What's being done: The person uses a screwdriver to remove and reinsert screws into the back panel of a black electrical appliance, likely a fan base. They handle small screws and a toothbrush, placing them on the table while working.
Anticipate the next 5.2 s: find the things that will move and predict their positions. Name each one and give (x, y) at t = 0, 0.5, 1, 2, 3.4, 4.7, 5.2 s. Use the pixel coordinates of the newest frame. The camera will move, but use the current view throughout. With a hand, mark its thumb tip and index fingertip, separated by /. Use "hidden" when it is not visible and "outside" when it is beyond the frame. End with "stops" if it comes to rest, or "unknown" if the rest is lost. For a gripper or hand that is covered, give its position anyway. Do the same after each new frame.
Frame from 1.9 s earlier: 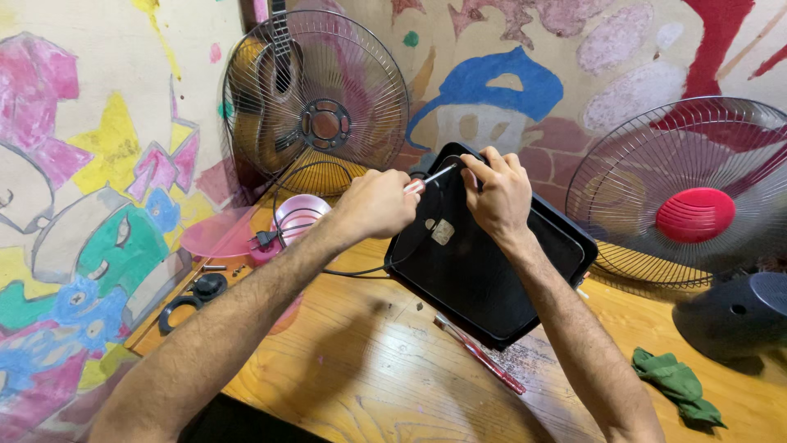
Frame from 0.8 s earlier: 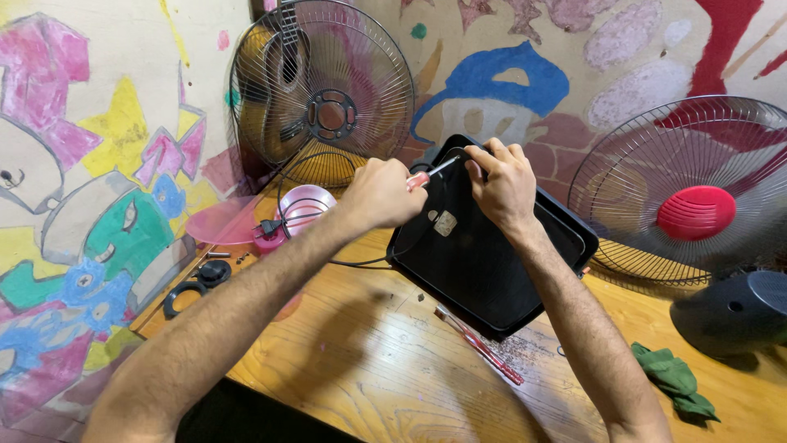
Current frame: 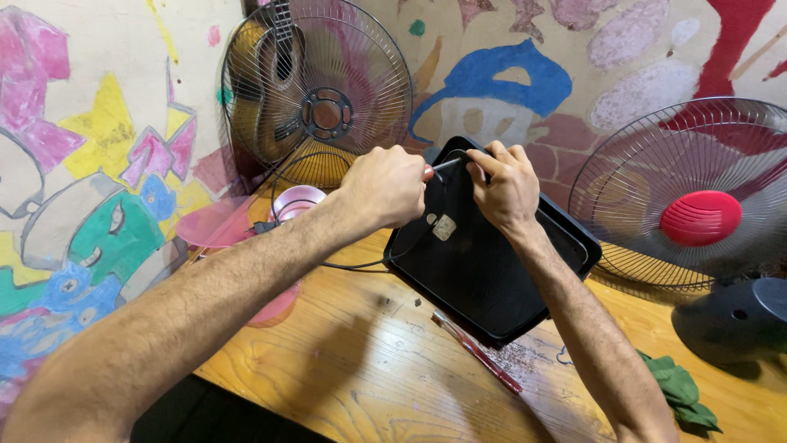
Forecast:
red, white and black screwdriver: (430, 171) (434, 173) (420, 178) (438, 177) (437, 169) (395, 224) (362, 304)
black fan base with motor and cord: (491, 249) (492, 248) (487, 246) (493, 249) (492, 249) (492, 250) (488, 229)
left hand: (421, 183)/(407, 187) (416, 184)/(407, 176) (423, 179)/(409, 191) (420, 190)/(410, 173) (417, 195)/(409, 194) (405, 232)/(392, 219) (375, 303)/(365, 292)
right hand: (470, 169)/(469, 153) (470, 166)/(470, 152) (468, 168)/(468, 153) (468, 169)/(468, 154) (473, 168)/(474, 151) (469, 181)/(468, 162) (374, 284)/(373, 265)

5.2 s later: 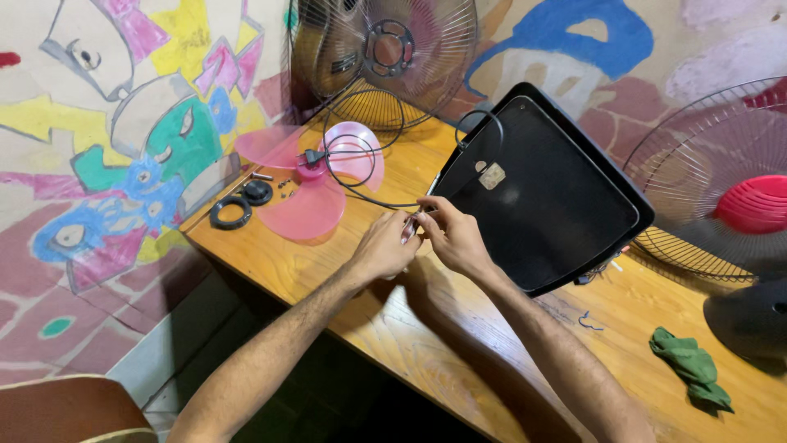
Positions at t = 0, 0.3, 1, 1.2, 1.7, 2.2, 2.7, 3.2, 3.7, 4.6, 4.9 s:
red, white and black screwdriver: (409, 229) (399, 257) (384, 261) (383, 262) (374, 259) (381, 263) stops
small metal screw: hidden hidden hidden hidden hidden hidden hidden hidden (290, 202) (477, 254) hidden
left hand: (417, 237)/(407, 227) (403, 258)/(394, 242) (393, 266)/(379, 253) (385, 270)/(375, 259) (278, 212)/(275, 214) (271, 203)/(266, 200) (279, 214)/(261, 196) (266, 204)/(257, 192) (280, 201)/(278, 194) (477, 268)/(480, 248) (525, 300)/(524, 277)
right hand: (419, 218)/(420, 201) (393, 240)/(401, 217) (378, 248)/(379, 228) (372, 253)/(376, 231) (361, 240)/(368, 217) (303, 197)/(303, 192) (284, 191)/(282, 186) (277, 195)/(270, 188) (297, 202)/(297, 205) (482, 253)/(484, 251) (554, 289)/(562, 286)

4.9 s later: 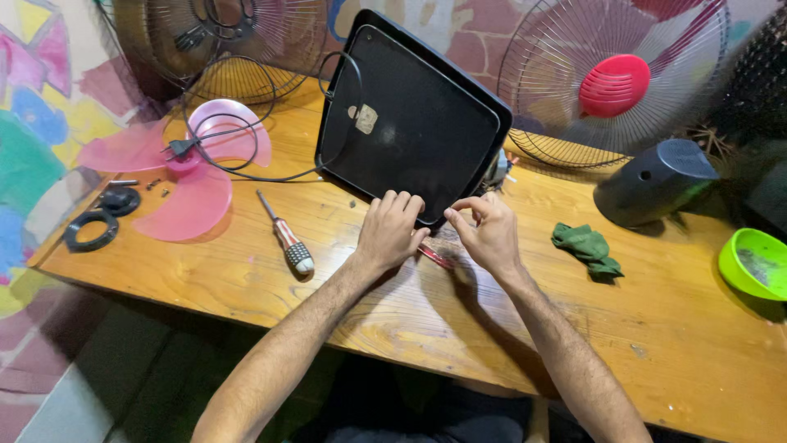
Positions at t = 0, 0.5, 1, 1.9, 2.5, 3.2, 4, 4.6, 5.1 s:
right hand: (449, 214)/(455, 209) (463, 212)/(463, 208) (465, 209)/(463, 204) (429, 225)/(432, 221) (426, 223)/(432, 219) (425, 219)/(431, 214) (428, 221)/(433, 216) stops

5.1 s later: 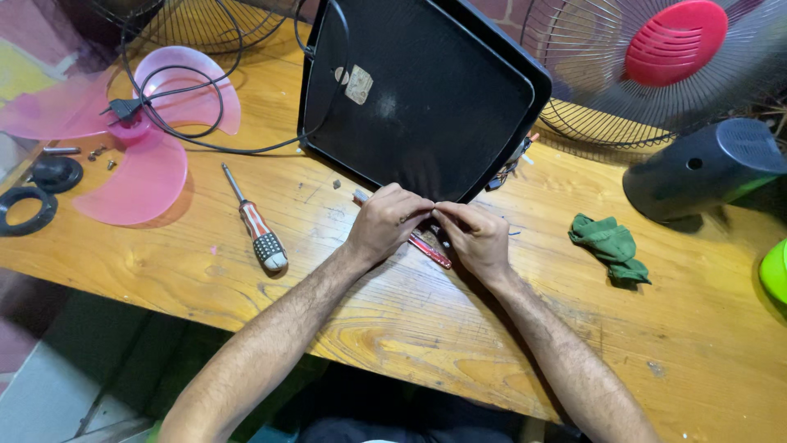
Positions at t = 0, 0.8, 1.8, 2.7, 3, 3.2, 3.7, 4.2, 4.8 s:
red toothbrush: (418, 244) (418, 240) (539, 236) (544, 218) (557, 226) stops
left hand: (429, 214)/(429, 205) (428, 216)/(428, 209) (437, 227)/(439, 224) (447, 227)/(447, 221) (429, 210)/(429, 206) (424, 208)/(425, 203) (430, 211)/(428, 206) stops
right hand: (438, 214)/(439, 205) (423, 250)/(431, 237) (567, 259)/(570, 252) (539, 236)/(550, 227) (465, 231)/(472, 227) (452, 220)/(477, 212) (442, 215)/(462, 189) (443, 214)/(457, 189) (446, 227)/(442, 207)

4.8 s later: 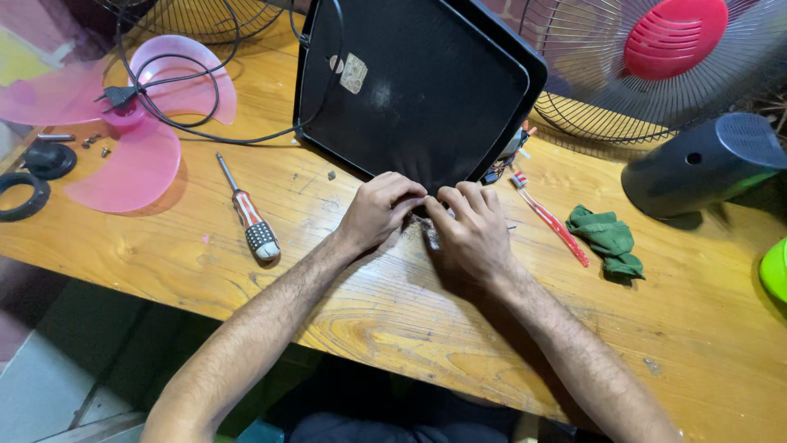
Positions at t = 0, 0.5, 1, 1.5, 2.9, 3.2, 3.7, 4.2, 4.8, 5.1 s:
black fan base with motor and cord: (416, 86) (416, 86) (416, 86) (416, 86) (416, 86) (416, 86) (413, 81) (403, 80) (400, 80) (392, 85)
left hand: (421, 198)/(419, 193) (418, 197)/(408, 192) (412, 197)/(408, 192) (412, 199)/(409, 193) (416, 201)/(412, 193) (415, 200)/(412, 193) (422, 200)/(421, 194) (426, 189)/(427, 184) (400, 204)/(392, 195) (305, 181)/(289, 179)
right hand: (437, 220)/(432, 199) (428, 212)/(429, 200) (423, 209)/(420, 197) (420, 204)/(427, 199) (426, 207)/(428, 198) (426, 206)/(427, 196) (436, 203)/(436, 194) (449, 193)/(443, 180) (427, 197)/(428, 180) (330, 229)/(331, 199)

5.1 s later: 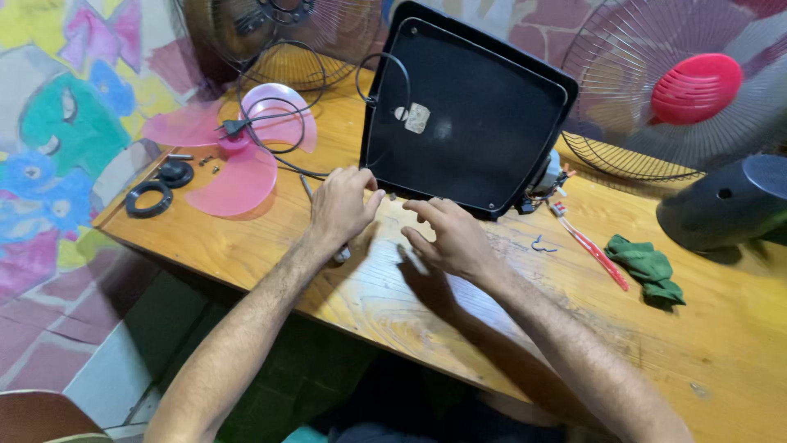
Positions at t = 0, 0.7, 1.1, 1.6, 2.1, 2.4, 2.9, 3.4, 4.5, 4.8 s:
red, white and black screwdriver: (322, 221) (327, 218) (364, 223) (462, 254) (495, 256) (493, 253) (495, 252) (497, 249) (484, 249) (480, 245)
left hand: (383, 192)/(370, 189) (323, 202)/(314, 203) (357, 204)/(339, 200) (457, 209)/(463, 225) (492, 214)/(496, 230) (489, 214)/(493, 230) (491, 213)/(495, 229) (492, 211)/(491, 227) (487, 216)/(491, 226) (485, 212)/(492, 222)
right hand: (405, 231)/(406, 207) (323, 231)/(326, 200) (359, 241)/(367, 210) (469, 270)/(460, 252) (505, 265)/(488, 256) (504, 262)/(488, 244) (508, 261)/(488, 245) (515, 247)/(498, 252) (497, 247)/(493, 249) (494, 250)/(498, 243)

